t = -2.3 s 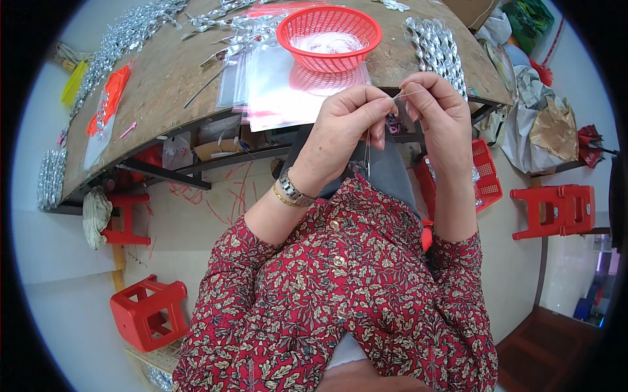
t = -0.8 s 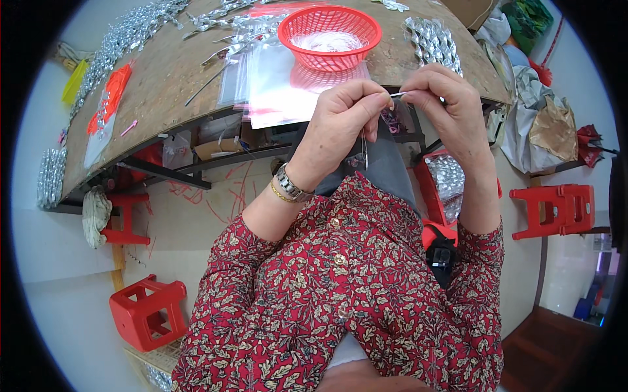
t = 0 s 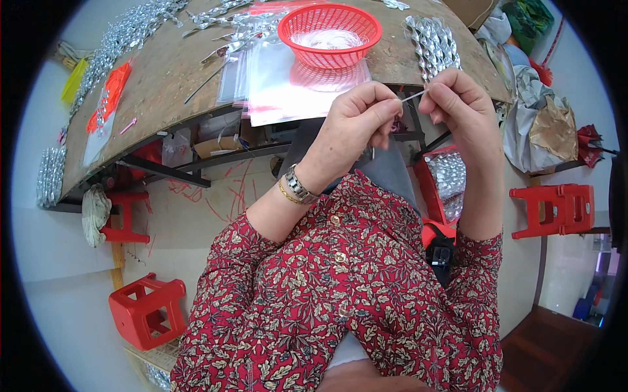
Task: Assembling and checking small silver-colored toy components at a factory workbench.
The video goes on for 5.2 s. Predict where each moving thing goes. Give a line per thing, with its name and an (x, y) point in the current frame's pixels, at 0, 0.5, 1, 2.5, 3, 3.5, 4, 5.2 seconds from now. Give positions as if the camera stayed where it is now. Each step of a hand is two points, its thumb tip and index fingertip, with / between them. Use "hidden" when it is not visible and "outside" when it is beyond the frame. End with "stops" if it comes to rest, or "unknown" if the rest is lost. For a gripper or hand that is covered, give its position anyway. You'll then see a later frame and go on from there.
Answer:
thin white string: (413, 96) (411, 89) (404, 98) (396, 104) (399, 108) (399, 108) (395, 100) (397, 102)
left hand: (394, 103)/(398, 107) (385, 96)/(388, 95) (389, 103)/(395, 106) (385, 106)/(393, 110) (391, 111)/(397, 117) (391, 111)/(395, 117) (387, 108)/(392, 111) (388, 107)/(394, 110)
right hand: (433, 85)/(430, 92) (435, 95)/(432, 98) (412, 112)/(412, 110) (407, 109)/(402, 110) (408, 109)/(403, 106) (408, 107)/(401, 103) (411, 104)/(404, 102) (410, 111)/(406, 105)

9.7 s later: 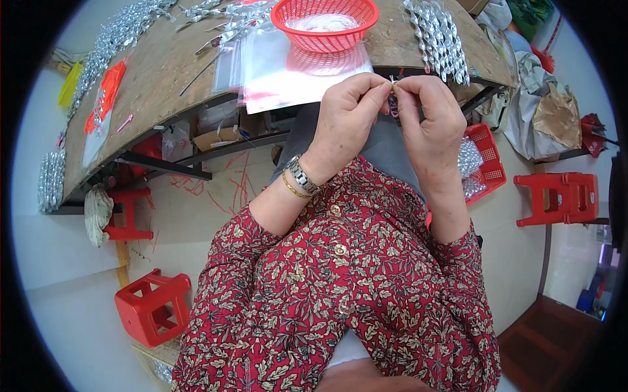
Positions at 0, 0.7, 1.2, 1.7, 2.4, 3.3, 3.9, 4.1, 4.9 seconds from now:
thin white string: (392, 82) (399, 84) (404, 82) (399, 87) (402, 83) (388, 81) (403, 65) (407, 56) (414, 56)
left hand: (385, 89)/(391, 92) (387, 87)/(395, 93) (391, 94)/(396, 97) (390, 97)/(395, 99) (376, 89)/(382, 96) (376, 83)/(381, 89) (383, 73)/(390, 82) (393, 61)/(400, 71) (393, 75)/(400, 85)
right hand: (405, 91)/(407, 87) (414, 82)/(408, 79) (421, 77)/(407, 73) (408, 80)/(400, 80) (448, 60)/(443, 69) (405, 79)/(406, 74) (426, 52)/(425, 55) (424, 50)/(420, 52) (434, 37)/(434, 42)

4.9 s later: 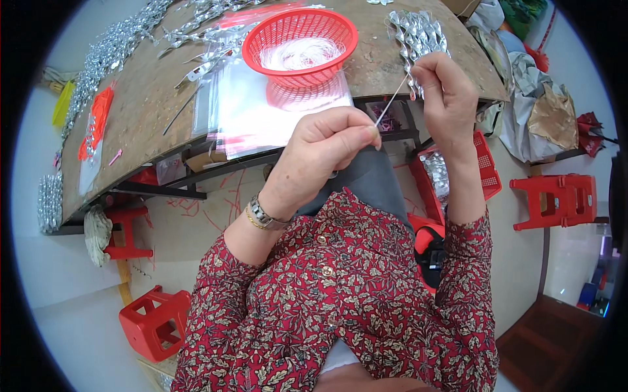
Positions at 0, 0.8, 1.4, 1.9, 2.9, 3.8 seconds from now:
twisted silver spiral rod: (335, 173) (379, 111) (434, 64) (426, 58) hidden hidden
thin white string: (391, 99) (343, 19) hidden hidden hidden hidden
twisted silver spiral rod: hidden hidden hidden hidden (231, 53) (221, 68)
left hand: (366, 128)/(375, 138) (316, 0)/outside (324, 99)/(336, 93) (300, 112)/(312, 106) (216, 72)/(213, 64) (192, 109)/(197, 109)
right hand: (416, 70)/(417, 76) (385, 114)/(385, 115) (424, 28)/(427, 33) (414, 29)/(423, 31) (373, 45)/(376, 42) (339, 40)/(329, 28)

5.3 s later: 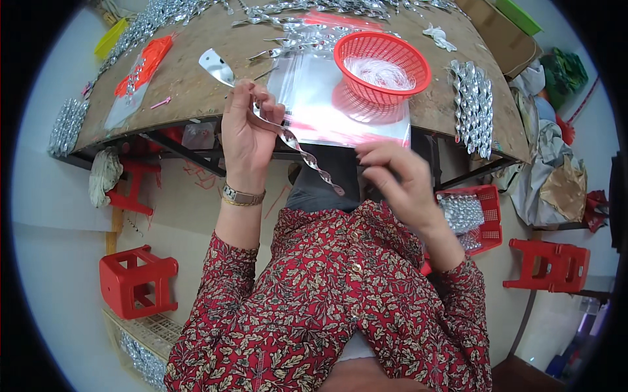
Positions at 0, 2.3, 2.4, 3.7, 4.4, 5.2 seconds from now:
twisted silver spiral rod: (272, 124) (331, 105) (331, 105) (330, 104) (341, 104) (339, 135)
thin white string: hidden hidden hidden (383, 63) (384, 62) (382, 78)
left hand: (235, 90)/(247, 85) (342, 83)/(345, 90) (342, 83)/(346, 90) (342, 81)/(345, 85) (359, 80)/(363, 79) (357, 98)/(360, 107)
right hand: (373, 170)/(369, 162) (381, 38)/(385, 41) (381, 38)/(385, 40) (380, 54)/(385, 55) (392, 42)/(392, 45) (396, 74)/(393, 78)

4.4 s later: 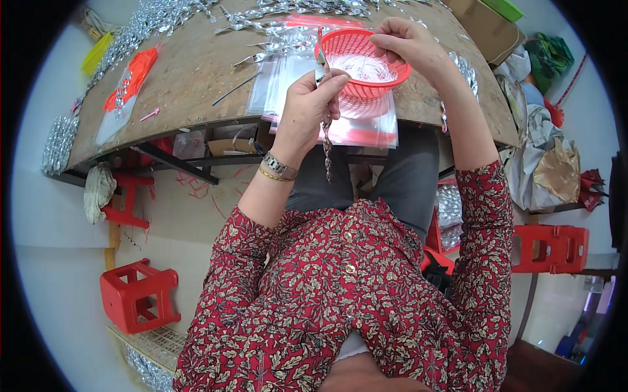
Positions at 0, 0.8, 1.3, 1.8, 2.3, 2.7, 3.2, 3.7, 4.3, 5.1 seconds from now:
twisted silver spiral rod: (325, 103) (325, 133) (349, 119) (361, 125) (363, 120) (363, 119) (361, 101) (374, 98) (376, 105) (383, 117)
thin white string: (365, 59) (364, 75) (373, 128) (379, 141) (386, 141) (392, 136) (398, 115) (400, 109) (397, 121) (420, 102)
left hand: (341, 78)/(345, 78) (340, 96)/(344, 104) (362, 130)/(364, 131) (373, 138)/(376, 131) (379, 132)/(377, 137) (380, 128)/(378, 134) (382, 107)/(379, 112) (390, 106)/(388, 114) (390, 113)/(390, 118) (385, 114)/(389, 120)
right hand: (372, 39)/(372, 41) (377, 69)/(375, 74) (393, 117)/(383, 103) (387, 143)/(388, 141) (400, 143)/(400, 142) (408, 141)/(408, 138) (416, 124)/(414, 125) (413, 119)/(410, 105) (402, 125)/(401, 128) (434, 112)/(432, 110)

